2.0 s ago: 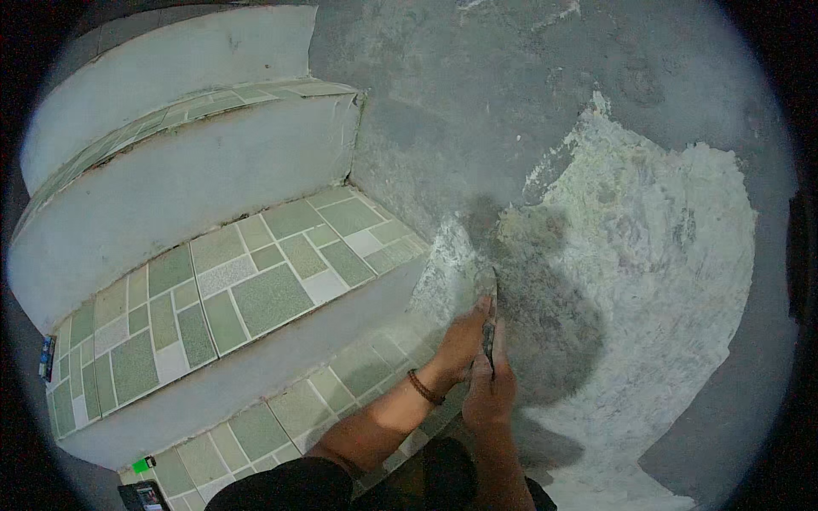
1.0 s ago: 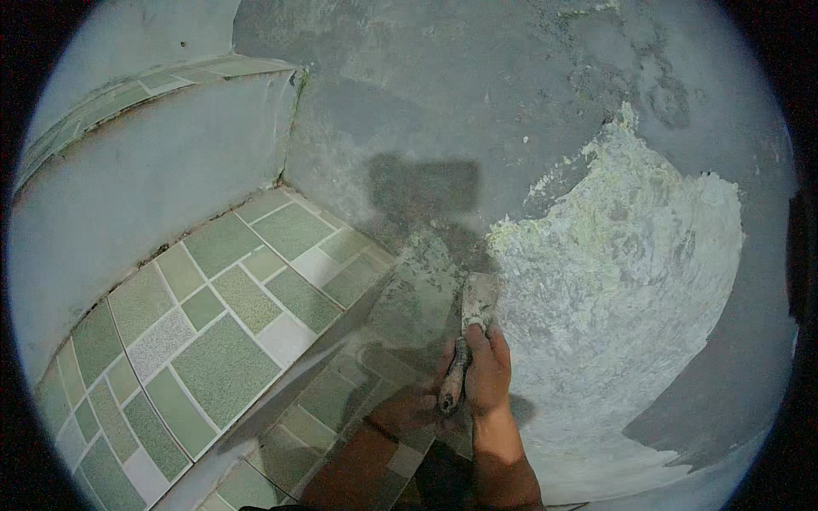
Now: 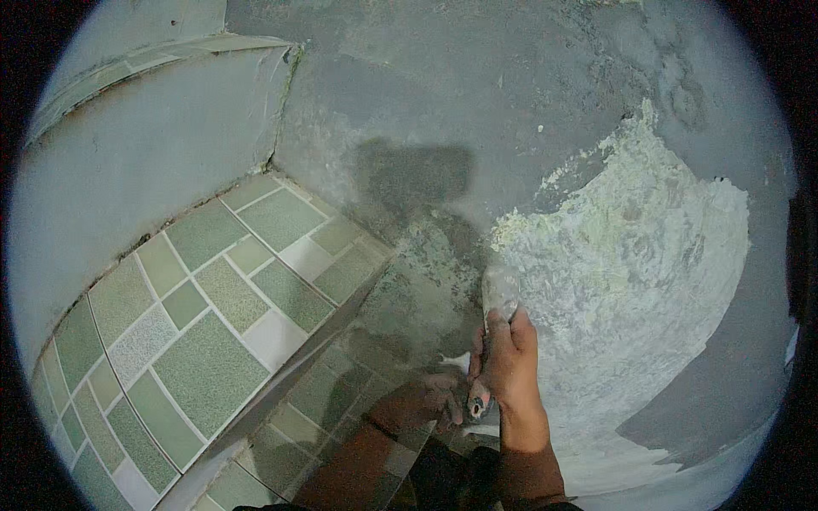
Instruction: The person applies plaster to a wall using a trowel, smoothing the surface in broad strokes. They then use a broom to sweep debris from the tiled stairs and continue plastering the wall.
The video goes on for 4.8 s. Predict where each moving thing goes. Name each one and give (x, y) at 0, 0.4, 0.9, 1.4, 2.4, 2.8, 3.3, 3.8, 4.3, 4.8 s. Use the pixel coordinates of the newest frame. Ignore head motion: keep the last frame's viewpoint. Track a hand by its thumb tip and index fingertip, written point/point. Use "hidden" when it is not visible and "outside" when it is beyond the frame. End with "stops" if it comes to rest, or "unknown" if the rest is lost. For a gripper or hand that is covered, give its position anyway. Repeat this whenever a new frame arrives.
metal putty knife scraper: (491, 335) (492, 330) (487, 319) (488, 311) (517, 317) (491, 334) (492, 334) (485, 335) (484, 330) (480, 323)
left hand: (445, 400)/(463, 395) (440, 387)/(464, 382) (431, 382)/(459, 376) (428, 371)/(461, 369) (433, 370)/(463, 365) (451, 376)/(471, 383) (451, 380)/(462, 389) (446, 374)/(457, 378) stops
right hand: (494, 312)/(485, 314) (494, 304)/(486, 308) (488, 299)/(481, 305) (490, 291)/(485, 299) (509, 327)/(547, 269) (489, 315)/(490, 309) (494, 301)/(484, 307) (484, 296)/(473, 307) (481, 291)/(470, 308) (474, 294)/(469, 304)

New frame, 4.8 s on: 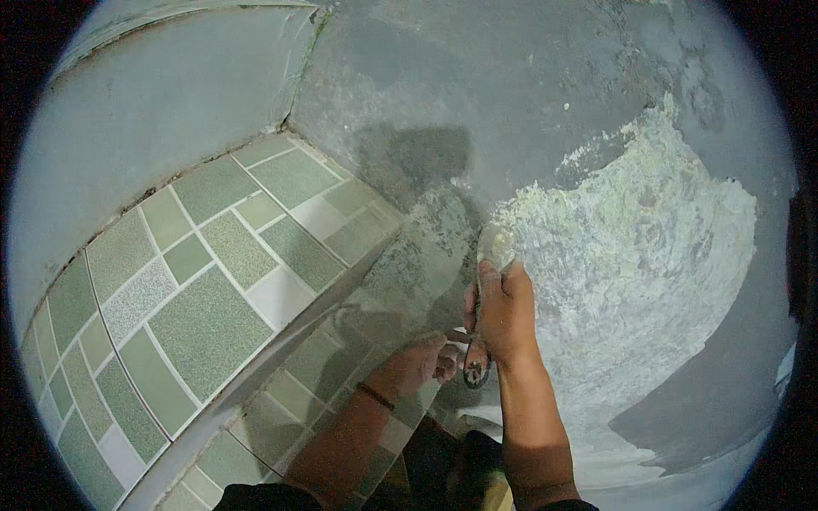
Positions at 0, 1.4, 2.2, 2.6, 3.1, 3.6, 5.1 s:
metal putty knife scraper: (487, 299) (472, 304) (484, 322) (480, 295) (488, 376) (444, 390) (483, 319)
left hand: (448, 343)/(456, 350) (438, 330)/(451, 343) (440, 341)/(446, 352) (444, 345)/(450, 347) (441, 347)/(457, 346) (436, 342)/(440, 344) (483, 314)/(466, 280)
right hand: (483, 270)/(477, 279) (469, 265)/(463, 278) (481, 282)/(471, 293) (477, 264)/(469, 270) (480, 366)/(479, 354) (445, 407)/(438, 394) (493, 357)/(481, 325)

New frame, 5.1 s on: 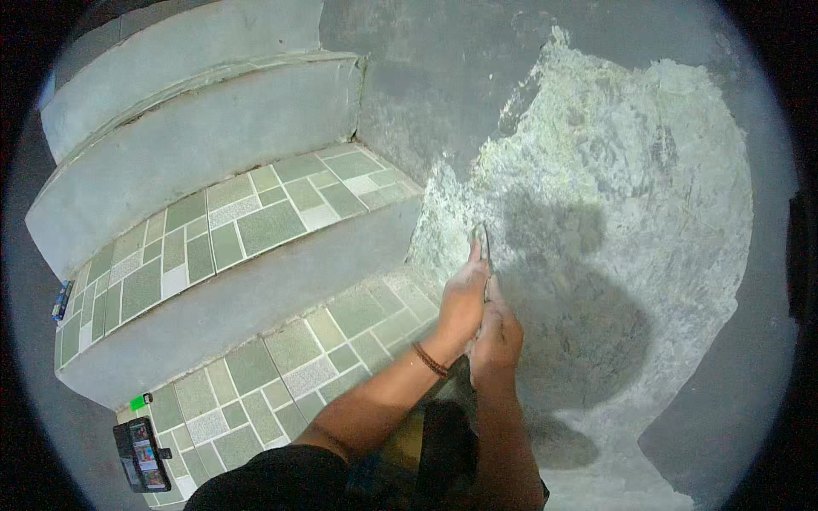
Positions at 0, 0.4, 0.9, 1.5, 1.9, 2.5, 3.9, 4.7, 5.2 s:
metal putty knife scraper: (487, 278) (493, 297) (487, 288) (494, 256) (493, 243) (485, 228) (478, 239) (478, 236) (485, 235)
left hand: (483, 269)/(475, 245) (486, 275)/(481, 252) (483, 271)/(482, 244) (501, 239)/(483, 216) (494, 226)/(478, 202) (488, 216)/(473, 190) (477, 214)/(465, 204) (479, 214)/(465, 192) (484, 216)/(469, 190)
right hand: (491, 313)/(491, 290) (488, 321)/(488, 297) (481, 310)/(485, 288) (496, 285)/(498, 257) (498, 266)/(495, 237) (484, 256)/(484, 228) (470, 251)/(475, 227) (475, 254)/(475, 232) (482, 255)/(481, 235)

